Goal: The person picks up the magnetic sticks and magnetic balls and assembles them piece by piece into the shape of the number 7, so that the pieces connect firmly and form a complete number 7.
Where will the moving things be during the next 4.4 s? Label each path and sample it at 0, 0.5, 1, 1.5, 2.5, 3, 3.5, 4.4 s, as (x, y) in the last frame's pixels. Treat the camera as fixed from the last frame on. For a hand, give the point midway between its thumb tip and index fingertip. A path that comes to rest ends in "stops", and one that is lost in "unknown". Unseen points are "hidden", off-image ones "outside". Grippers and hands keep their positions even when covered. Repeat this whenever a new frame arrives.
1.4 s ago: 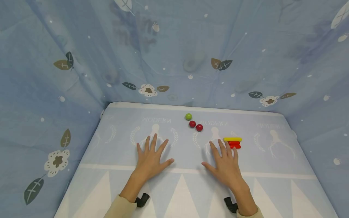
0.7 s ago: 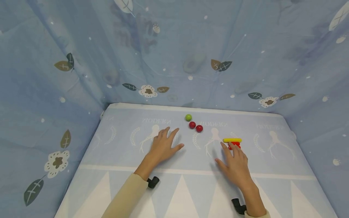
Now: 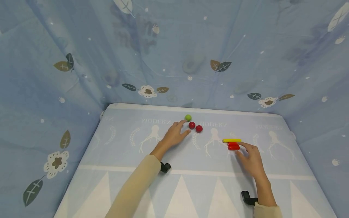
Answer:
red magnetic ball: (192, 125) (192, 125) (192, 126) (191, 126) (171, 140) (166, 144) stops
short red magnetic stick: (234, 148) (234, 148) (234, 149) (235, 149) (208, 146) (194, 146) (186, 145) (176, 145)
left hand: (187, 125) (191, 124) (191, 126) (190, 126) (170, 140) (165, 144) stops
right hand: (236, 149) (235, 149) (235, 149) (235, 150) (207, 147) (194, 148) (185, 147) (174, 147)

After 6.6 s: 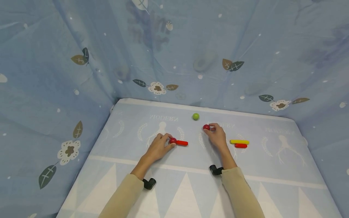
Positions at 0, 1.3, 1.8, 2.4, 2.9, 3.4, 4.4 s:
red magnetic ball: (207, 128) (199, 138) (193, 144) stops
right hand: (206, 127) (199, 138) (192, 145) (190, 145) (190, 145) (199, 144) (241, 145)

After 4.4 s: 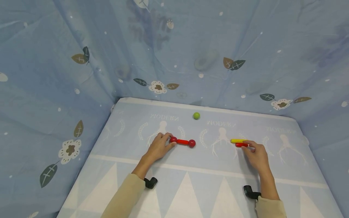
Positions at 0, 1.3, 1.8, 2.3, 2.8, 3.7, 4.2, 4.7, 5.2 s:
short red magnetic stick: (242, 145) (242, 146) (228, 148) (208, 152) (183, 160) (171, 167) stops
right hand: (242, 145) (242, 147) (228, 148) (207, 153) (182, 162) (170, 168) (173, 167) (190, 161) (210, 154)

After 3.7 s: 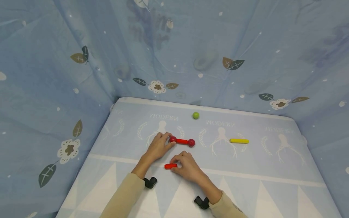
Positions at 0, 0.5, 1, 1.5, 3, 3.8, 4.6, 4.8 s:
long yellow magnetic stick: (239, 141) (239, 141) (239, 141) (239, 141) (238, 139) (237, 139) (232, 139) (226, 143)
right hand: (169, 168) (172, 166) (190, 160) (210, 154) (235, 139) (235, 140) (230, 138) (225, 140)

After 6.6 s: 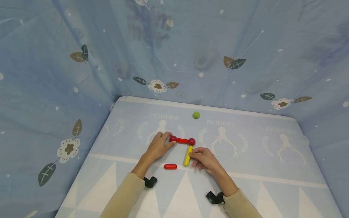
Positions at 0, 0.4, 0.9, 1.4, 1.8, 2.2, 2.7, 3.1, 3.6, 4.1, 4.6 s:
short red magnetic stick: (171, 167) (171, 167) (171, 167) (171, 167) (170, 167) (171, 167) (174, 168) (179, 170) (178, 172) (175, 170) (174, 168)
left hand: (172, 140) (173, 140) (171, 139) (173, 159) (173, 167) (172, 168) (175, 170) (179, 171) (179, 172) (175, 171) (172, 166)

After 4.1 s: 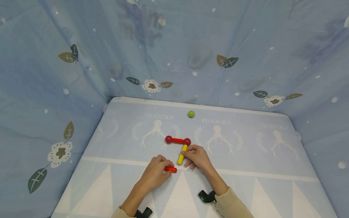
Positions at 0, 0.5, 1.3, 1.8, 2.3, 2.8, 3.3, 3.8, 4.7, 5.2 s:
green magnetic ball: (191, 114) (191, 114) (191, 114) (191, 114) (191, 114) (191, 114) (191, 114) (191, 114) (182, 124) (173, 151)
left hand: (171, 171) (168, 166) (167, 162) (173, 163) (175, 164) (174, 150) (183, 116) (188, 113) (181, 125) (173, 152)

